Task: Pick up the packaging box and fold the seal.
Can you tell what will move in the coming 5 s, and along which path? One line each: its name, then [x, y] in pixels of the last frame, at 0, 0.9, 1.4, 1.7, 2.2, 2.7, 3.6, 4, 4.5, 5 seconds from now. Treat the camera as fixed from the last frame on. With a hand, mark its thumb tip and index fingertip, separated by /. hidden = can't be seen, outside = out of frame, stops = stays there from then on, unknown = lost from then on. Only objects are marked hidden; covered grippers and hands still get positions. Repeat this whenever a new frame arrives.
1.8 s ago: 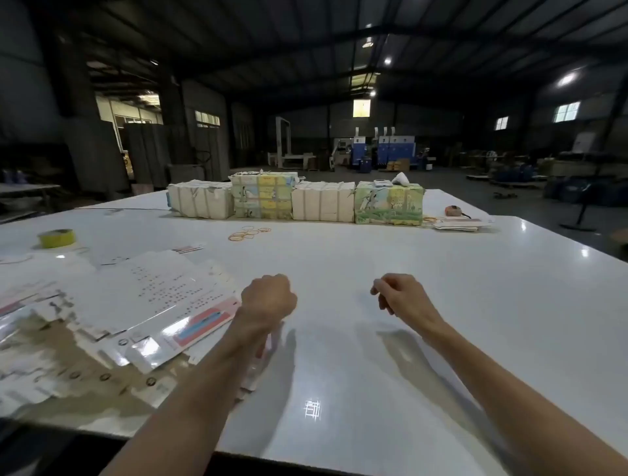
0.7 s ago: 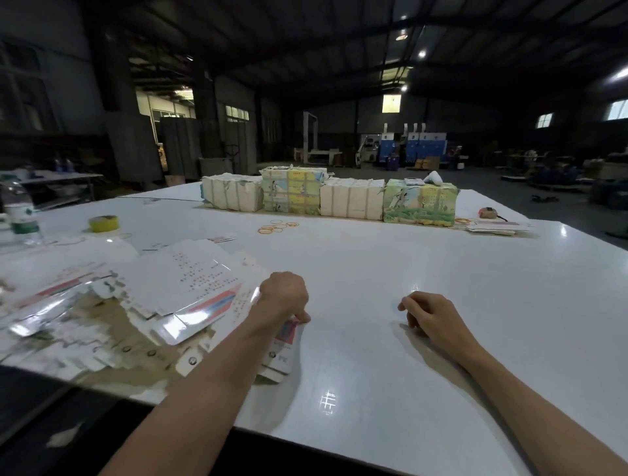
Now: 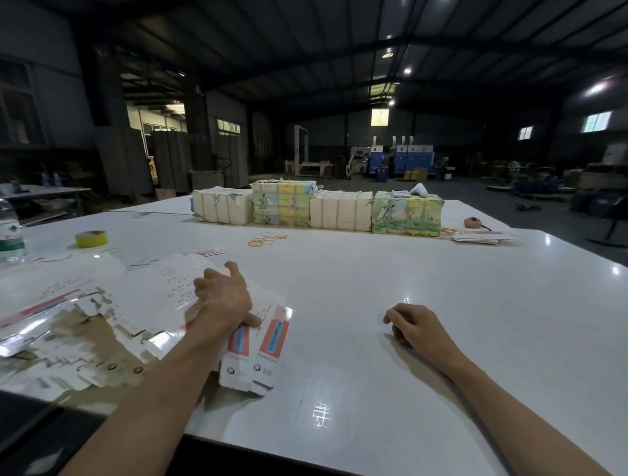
white and pink toothbrush box: [234, 339] [341, 321] [331, 329] [334, 321] [341, 314] [356, 306] [350, 313] stops
left hand: [259, 319]/[225, 264] [353, 264]/[376, 291] [349, 278]/[378, 309] [362, 273]/[380, 308] [351, 270]/[379, 290] [394, 302]/[365, 255] [395, 320]/[378, 269] [395, 323]/[376, 265] [395, 322]/[370, 260] [393, 308]/[369, 262]
right hand: [391, 313]/[388, 328] [387, 274]/[384, 260] [367, 282]/[365, 292] [368, 275]/[360, 287] [371, 276]/[380, 258] [375, 276]/[380, 259] [396, 269]/[382, 265] [393, 269]/[383, 265] [395, 268]/[383, 265] [380, 277]/[374, 262]

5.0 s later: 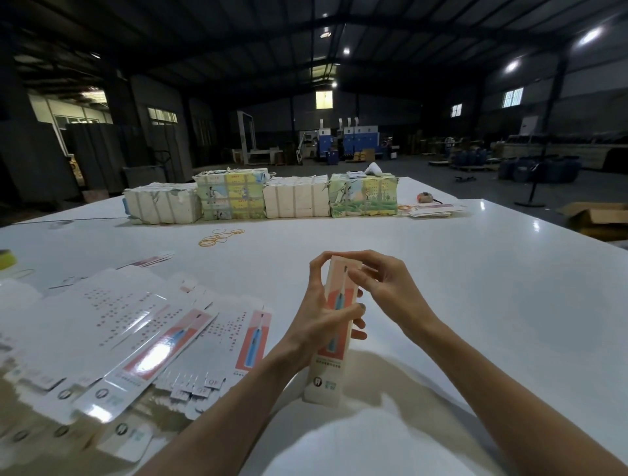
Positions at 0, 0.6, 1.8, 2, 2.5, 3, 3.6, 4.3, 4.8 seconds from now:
white and pink toothbrush box: [334, 328] [339, 295] outside stops
white and pink toothbrush box: [245, 347] [245, 347] [245, 347] [245, 347] [244, 363] [295, 330] [346, 345] [352, 338] [350, 341]
left hand: [368, 301]/[338, 253] [332, 276]/[314, 260] [358, 327]/[378, 334] [343, 317]/[356, 316] [273, 325]/[240, 311] [326, 295]/[318, 289] [346, 273]/[364, 309] [347, 273]/[382, 308] [349, 271]/[383, 316]
right hand: [351, 268]/[343, 252] [338, 311]/[341, 283] [392, 296]/[394, 298] [371, 310]/[370, 318] [370, 311]/[365, 318] [369, 302]/[358, 300] [362, 285]/[356, 287] [370, 275]/[368, 280] [366, 274]/[370, 282]

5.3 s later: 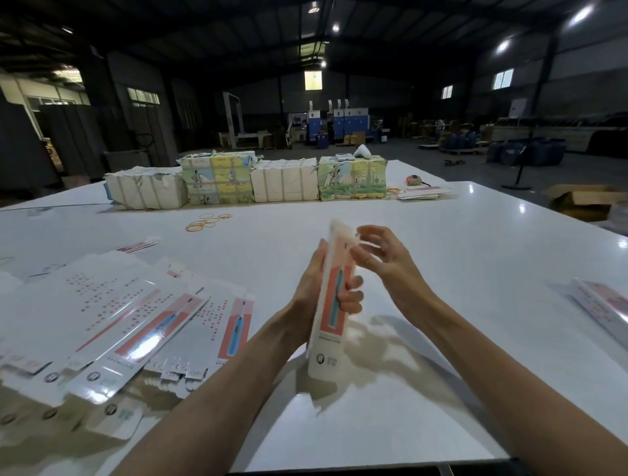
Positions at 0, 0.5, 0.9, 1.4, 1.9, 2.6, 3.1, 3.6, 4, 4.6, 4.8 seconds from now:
white and pink toothbrush box: [333, 302] [333, 308] [343, 298] [338, 317] [341, 315] [339, 320] [340, 317] [335, 317] [338, 316] [355, 271] [435, 273]
left hand: [329, 243]/[360, 271] [325, 250]/[360, 277] [334, 244]/[323, 215] [367, 289]/[345, 246] [375, 301]/[356, 247] [374, 303]/[351, 249] [374, 303]/[349, 248] [369, 298]/[344, 245] [368, 287]/[338, 246] [337, 265]/[328, 254] [353, 283]/[363, 288]
right hand: [353, 246]/[355, 235] [341, 259]/[347, 239] [347, 249]/[351, 224] [347, 261]/[347, 255] [372, 244]/[363, 239] [368, 242]/[362, 245] [369, 248]/[360, 246] [359, 256]/[351, 247] [353, 254]/[346, 245] [357, 287]/[362, 281] [430, 293]/[440, 271]

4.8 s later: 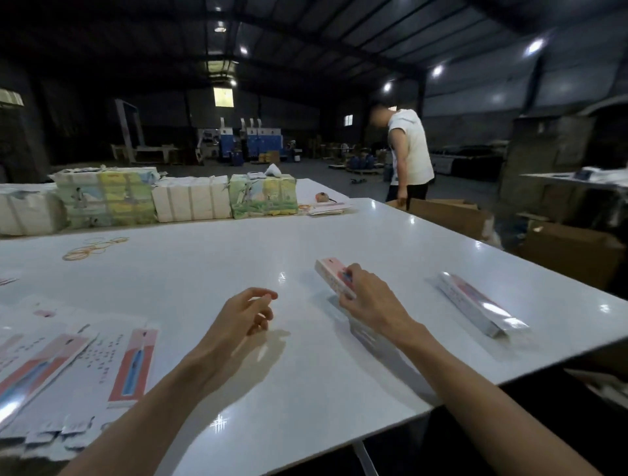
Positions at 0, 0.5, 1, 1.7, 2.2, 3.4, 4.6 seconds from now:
white and pink toothbrush box: [339, 279] [467, 295] [432, 287] stops
white and pink toothbrush box: [29, 378] [29, 378] [29, 378] outside [75, 328] [224, 339] [199, 329]
left hand: [267, 296]/[278, 300] [286, 315]/[293, 323] [285, 320]/[292, 334] [76, 353]/[46, 332] [135, 300]/[109, 293] [248, 273]/[264, 290] [219, 268]/[251, 288]
right hand: [338, 298]/[344, 277] [468, 298]/[466, 282] [291, 273]/[295, 280] [280, 287]/[276, 295] [277, 291]/[271, 300] [252, 280]/[252, 285] [242, 277]/[242, 260]

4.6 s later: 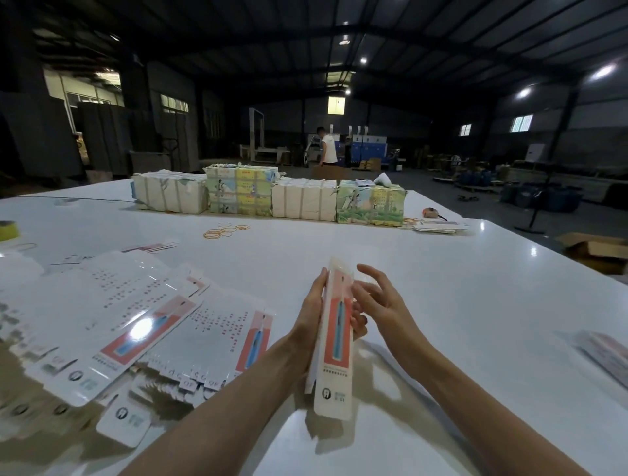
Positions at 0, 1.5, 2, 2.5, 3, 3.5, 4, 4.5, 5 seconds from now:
white and pink toothbrush box: [335, 339] [353, 339] [350, 341] [354, 343] [352, 341] [354, 342] [355, 298] [555, 343] [600, 364]
left hand: [330, 271]/[359, 299] [389, 328]/[362, 270] [385, 329]/[364, 273] [386, 336]/[367, 270] [384, 334]/[366, 269] [387, 324]/[360, 274] [343, 274]/[335, 267] [375, 329]/[393, 332] [382, 342]/[399, 347]
right hand: [354, 286]/[353, 268] [389, 272]/[385, 261] [386, 272]/[378, 273] [385, 273]/[381, 274] [384, 275]/[373, 275] [374, 283]/[370, 274] [345, 319]/[356, 289] [551, 362]/[552, 330] [488, 319]/[489, 307]

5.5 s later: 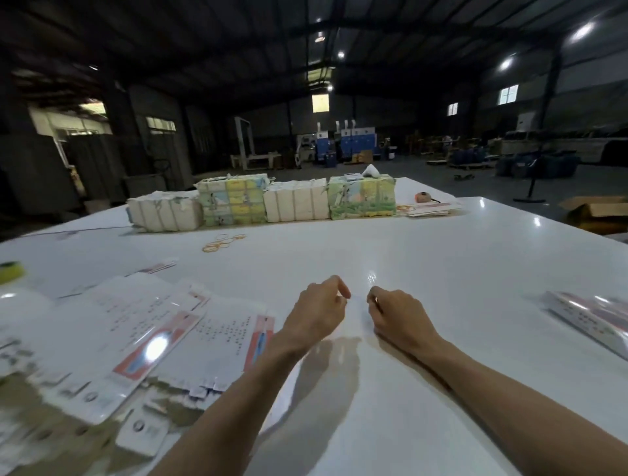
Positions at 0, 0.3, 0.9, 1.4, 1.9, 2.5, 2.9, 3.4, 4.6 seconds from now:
white and pink toothbrush box: [252, 348] [251, 359] [273, 318] [353, 336] [351, 334] [353, 339] [349, 328] [347, 324] [342, 335]
left hand: [337, 297]/[346, 298] [273, 335]/[241, 315] [289, 299]/[287, 300] [355, 276]/[376, 302] [345, 282]/[372, 300] [352, 277]/[385, 301] [352, 275]/[375, 306] [329, 271]/[367, 297] [373, 318]/[345, 269]
right hand: [375, 301]/[377, 307] [376, 300]/[370, 307] [376, 300]/[366, 300] [367, 279]/[364, 269] [365, 270]/[363, 282] [368, 267]/[368, 282] [369, 258]/[365, 269] [356, 276]/[354, 257] [365, 266]/[362, 260]

